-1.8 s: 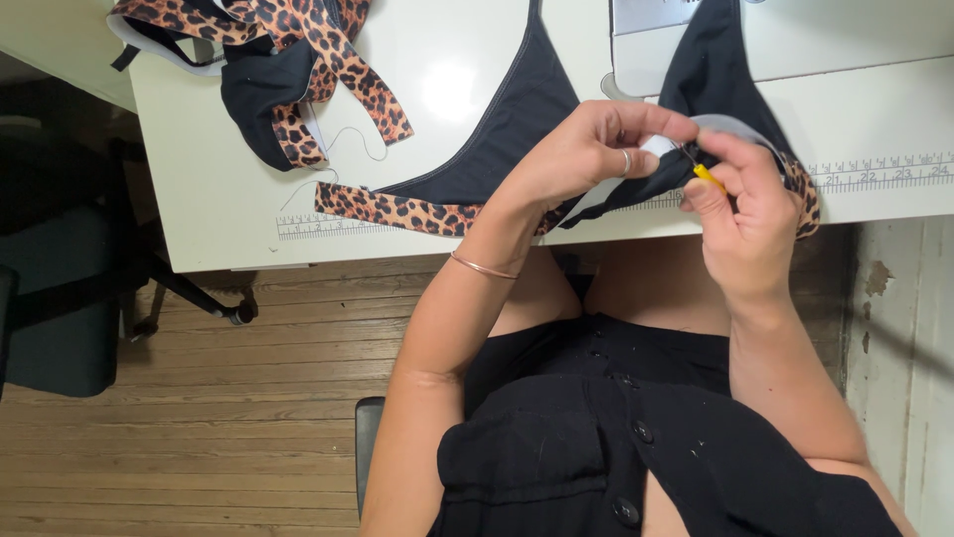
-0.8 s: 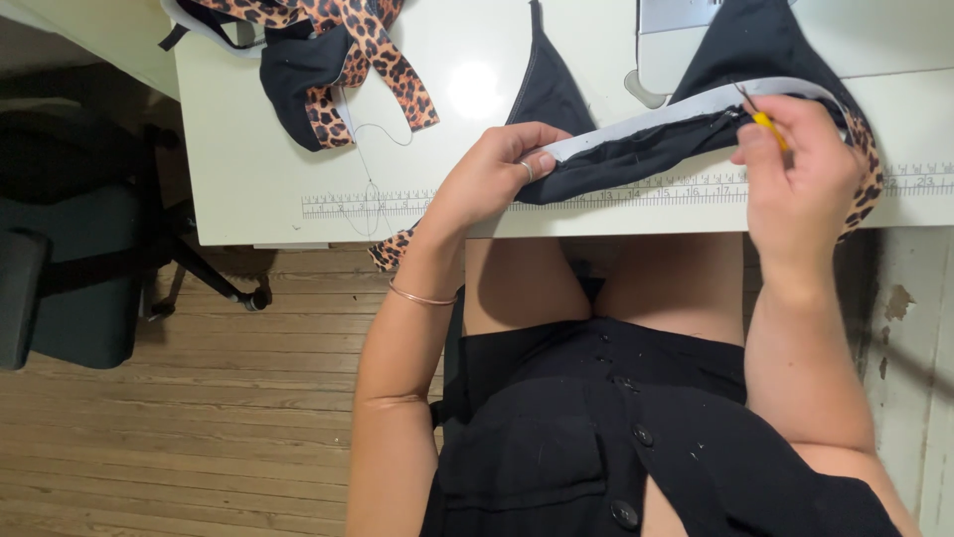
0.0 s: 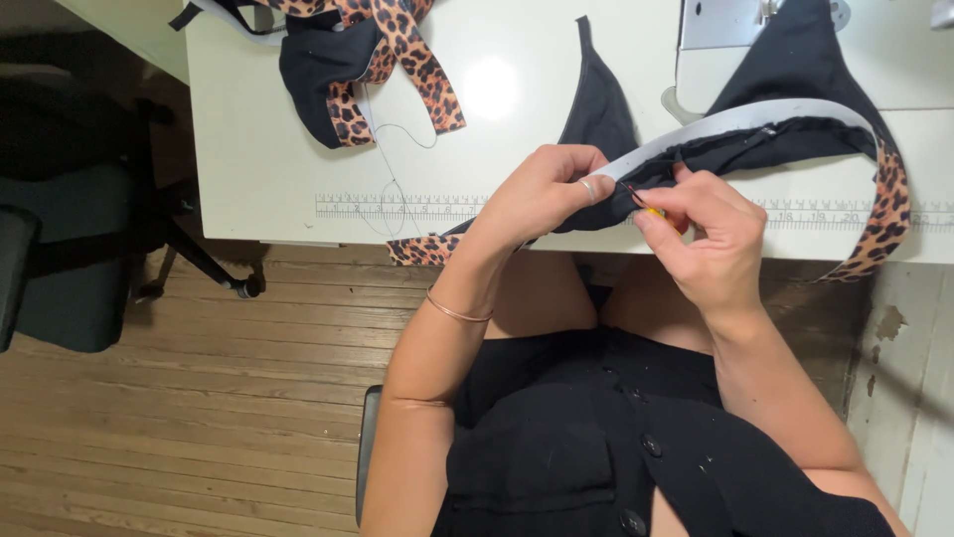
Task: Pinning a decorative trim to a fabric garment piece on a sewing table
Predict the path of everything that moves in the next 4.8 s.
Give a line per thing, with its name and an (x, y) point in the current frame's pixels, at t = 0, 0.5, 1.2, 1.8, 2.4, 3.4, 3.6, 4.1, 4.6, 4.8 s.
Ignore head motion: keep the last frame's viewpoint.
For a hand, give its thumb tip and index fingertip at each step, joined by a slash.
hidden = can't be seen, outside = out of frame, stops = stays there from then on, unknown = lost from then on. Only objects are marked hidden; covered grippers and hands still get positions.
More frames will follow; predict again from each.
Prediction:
yellow seam ripper: (653, 212) (655, 222) (661, 229) (648, 219) (664, 232) (665, 231) (666, 231) (666, 231) (649, 220) (645, 217)
right hand: (635, 207)/(641, 196) (635, 219)/(641, 214) stops

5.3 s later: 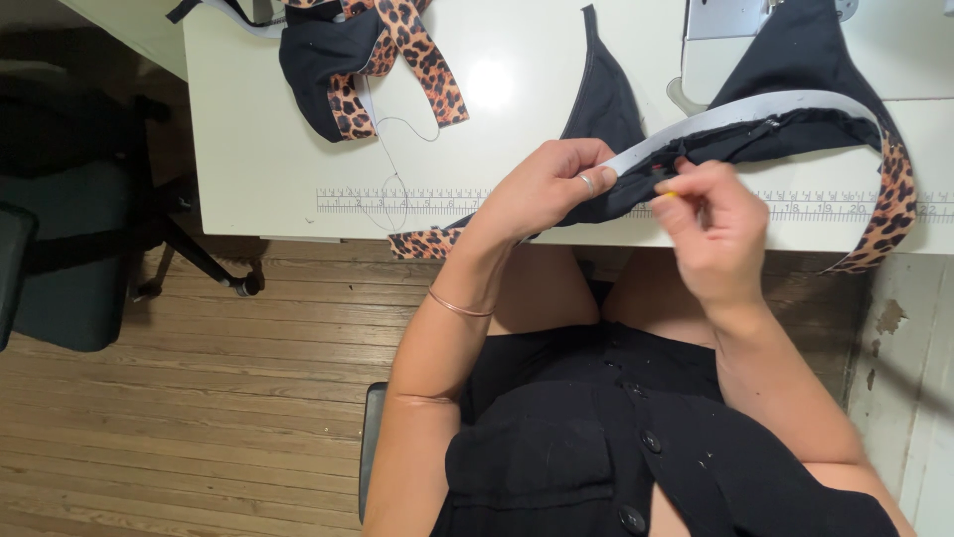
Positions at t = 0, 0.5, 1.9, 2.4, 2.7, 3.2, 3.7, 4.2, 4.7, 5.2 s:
black bikini top with leopard trim: (675, 151) (666, 159) (649, 169) (644, 167) (654, 165) (670, 155) (664, 166) (661, 171) stops
yellow seam ripper: (666, 195) (878, 130) (795, 186) (796, 181) (802, 135) (836, 164) (797, 156) (769, 183) stops
left hand: (609, 171)/(602, 189) (599, 182)/(583, 173) (565, 146)/(552, 146) (559, 152)/(544, 152) (582, 161)/(576, 143) (706, 140)/(684, 150) (708, 131)/(704, 151) (707, 127)/(682, 155) stops
right hand: (658, 191)/(667, 186) (826, 129)/(840, 106) (745, 188)/(806, 195) (745, 181)/(810, 190) (740, 174)/(787, 118) (823, 159)/(795, 149) (793, 155)/(804, 133) (765, 176)/(751, 164) stops

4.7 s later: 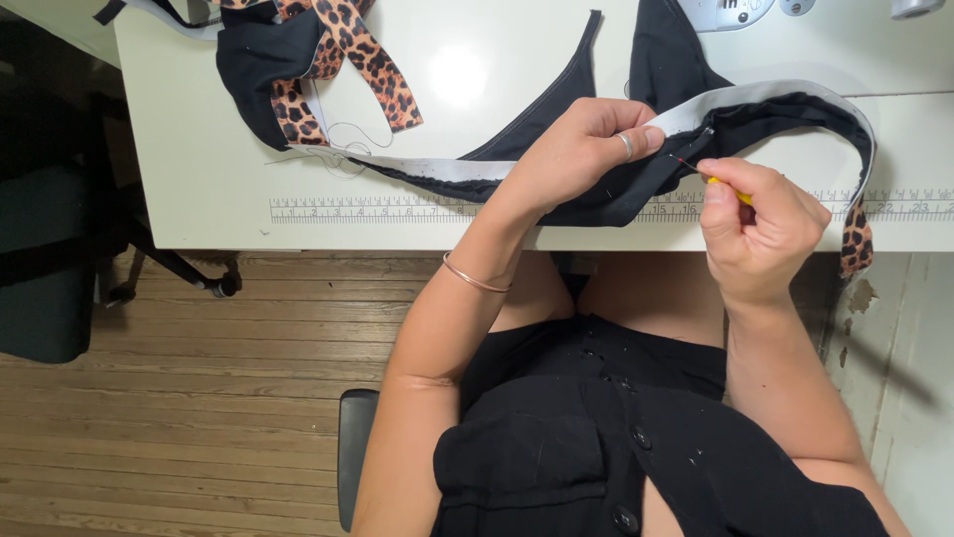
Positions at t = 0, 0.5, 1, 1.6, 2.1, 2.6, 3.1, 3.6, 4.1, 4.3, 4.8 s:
yellow seam ripper: (724, 186) (724, 183) (725, 179) (714, 173) (714, 177) (716, 190) hidden hidden hidden (766, 166) (762, 184)
left hand: (659, 131)/(635, 161) (658, 132)/(633, 160) (657, 132)/(635, 161) (658, 132)/(634, 162) (658, 130)/(628, 159) (656, 131)/(623, 157) (651, 132)/(618, 156) (656, 132)/(655, 145) (657, 134)/(647, 153) (656, 143)/(669, 150) (636, 178)/(600, 180)
right hand: (722, 178)/(710, 167) (722, 177)/(708, 164) (725, 176)/(711, 166) (720, 170)/(707, 161) (724, 170)/(708, 162) (694, 147)/(679, 130) (694, 153)/(676, 148) (676, 162)/(664, 167) (751, 173)/(727, 185) (703, 156)/(701, 84) (677, 175)/(689, 162)

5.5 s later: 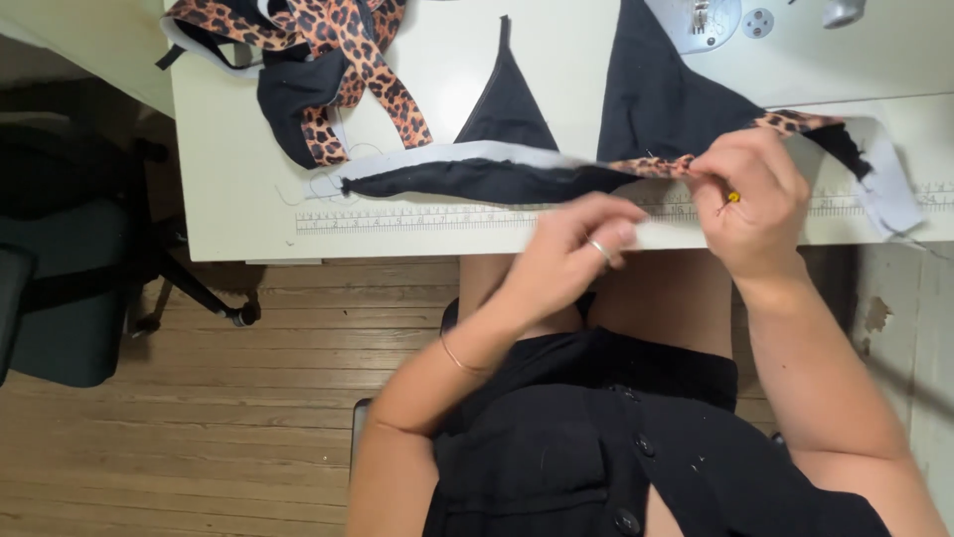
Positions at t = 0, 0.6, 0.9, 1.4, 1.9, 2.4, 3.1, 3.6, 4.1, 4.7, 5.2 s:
black bikini top with leopard trim: (589, 172) (603, 181) (599, 182) (597, 182) (603, 185) (613, 194) (613, 190) (610, 187) (593, 192) (601, 186) (587, 185)
yellow seam ripper: (733, 195) (805, 244) (688, 208) (679, 207) (667, 216) (667, 232) (687, 221) hidden hidden hidden hidden
left hand: (622, 214)/(636, 202) (653, 184)/(672, 212) (654, 190)/(658, 198) (649, 192)/(655, 193) (647, 201)/(648, 188) (647, 201)/(648, 203) (649, 213)/(650, 218) (634, 198)/(636, 202) (561, 209)/(578, 218) (558, 195)/(584, 185) (379, 266)/(384, 276)
right hand: (698, 151)/(695, 166) (792, 232)/(794, 210) (686, 211)/(697, 221) (678, 211)/(678, 222) (667, 215)/(663, 233) (674, 229)/(662, 242) (688, 220)/(678, 229) (676, 183)/(652, 184) (636, 190)/(637, 189) (644, 181)/(640, 189) (646, 186)/(644, 180)

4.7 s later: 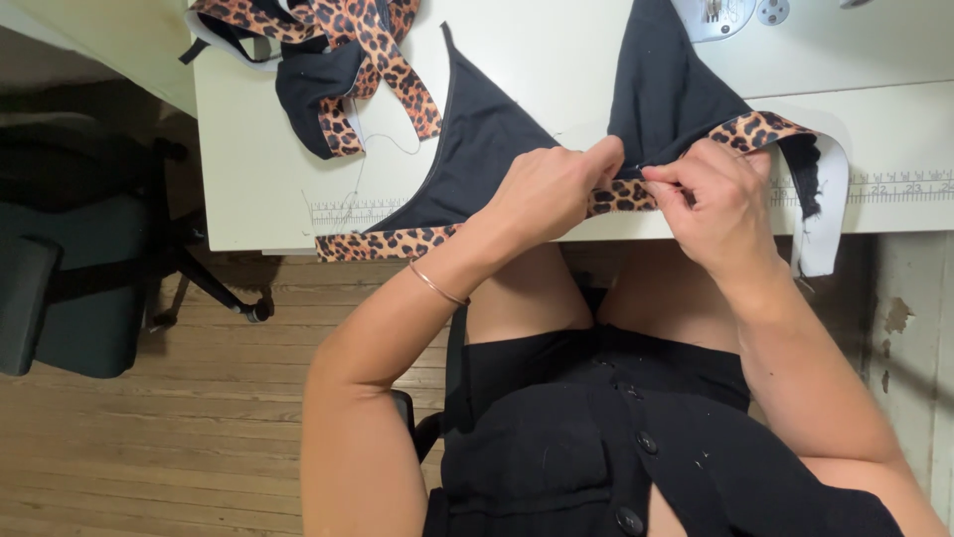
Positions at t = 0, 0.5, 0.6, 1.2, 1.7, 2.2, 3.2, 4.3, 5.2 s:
black bikini top with leopard trim: (611, 176) (598, 176) (600, 175) (580, 174) (586, 151) (600, 147) (583, 170) (587, 154) (595, 160)
left hand: (569, 185)/(595, 175) (393, 252)/(397, 263) (418, 285)/(432, 243) (532, 171)/(540, 169) (521, 127)/(519, 136) (602, 180)/(614, 123) (607, 146)/(616, 131) (600, 116)/(575, 118) (572, 178)/(538, 179)
right hand: (655, 171)/(650, 179) (657, 177)/(654, 170) (657, 175)/(653, 170) (630, 196)/(629, 173) (653, 163)/(678, 180) (645, 149)/(669, 167) (633, 151)/(627, 157) (628, 185)/(631, 172) (652, 138)/(650, 132)

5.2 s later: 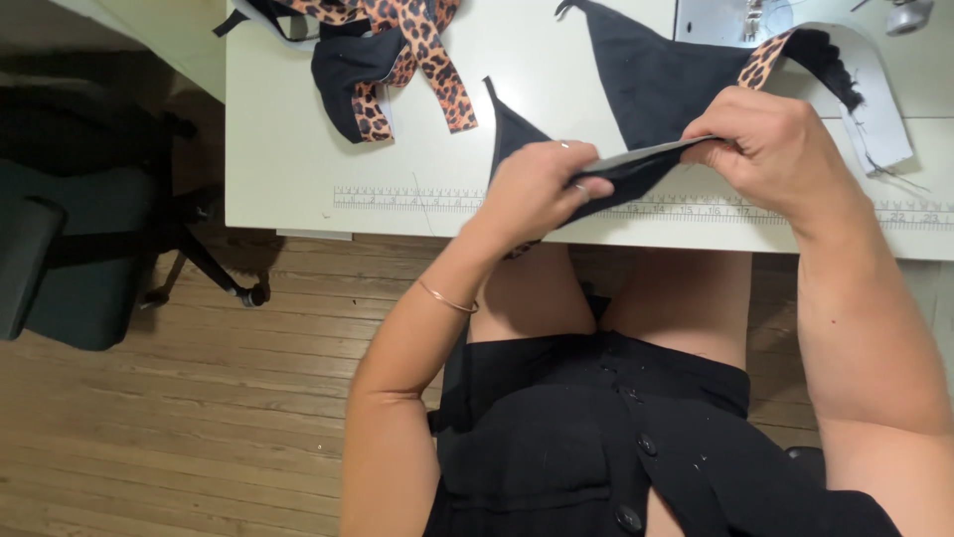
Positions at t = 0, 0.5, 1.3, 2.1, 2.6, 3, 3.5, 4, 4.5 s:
left hand: (605, 184)/(570, 181) (617, 169)/(610, 169) (590, 256)/(611, 177) (586, 195)/(587, 128) (596, 217)/(616, 180) (610, 190)/(610, 182) (624, 143)/(619, 144) (599, 253)/(626, 206) (588, 246)/(619, 216)
right hand: (686, 151)/(686, 145) (654, 180)/(658, 114) (662, 209)/(651, 197) (688, 170)/(665, 171) (674, 175)/(642, 174) (664, 176)/(634, 180) (678, 178)/(644, 185) (647, 157)/(649, 173) (648, 162)/(642, 166)

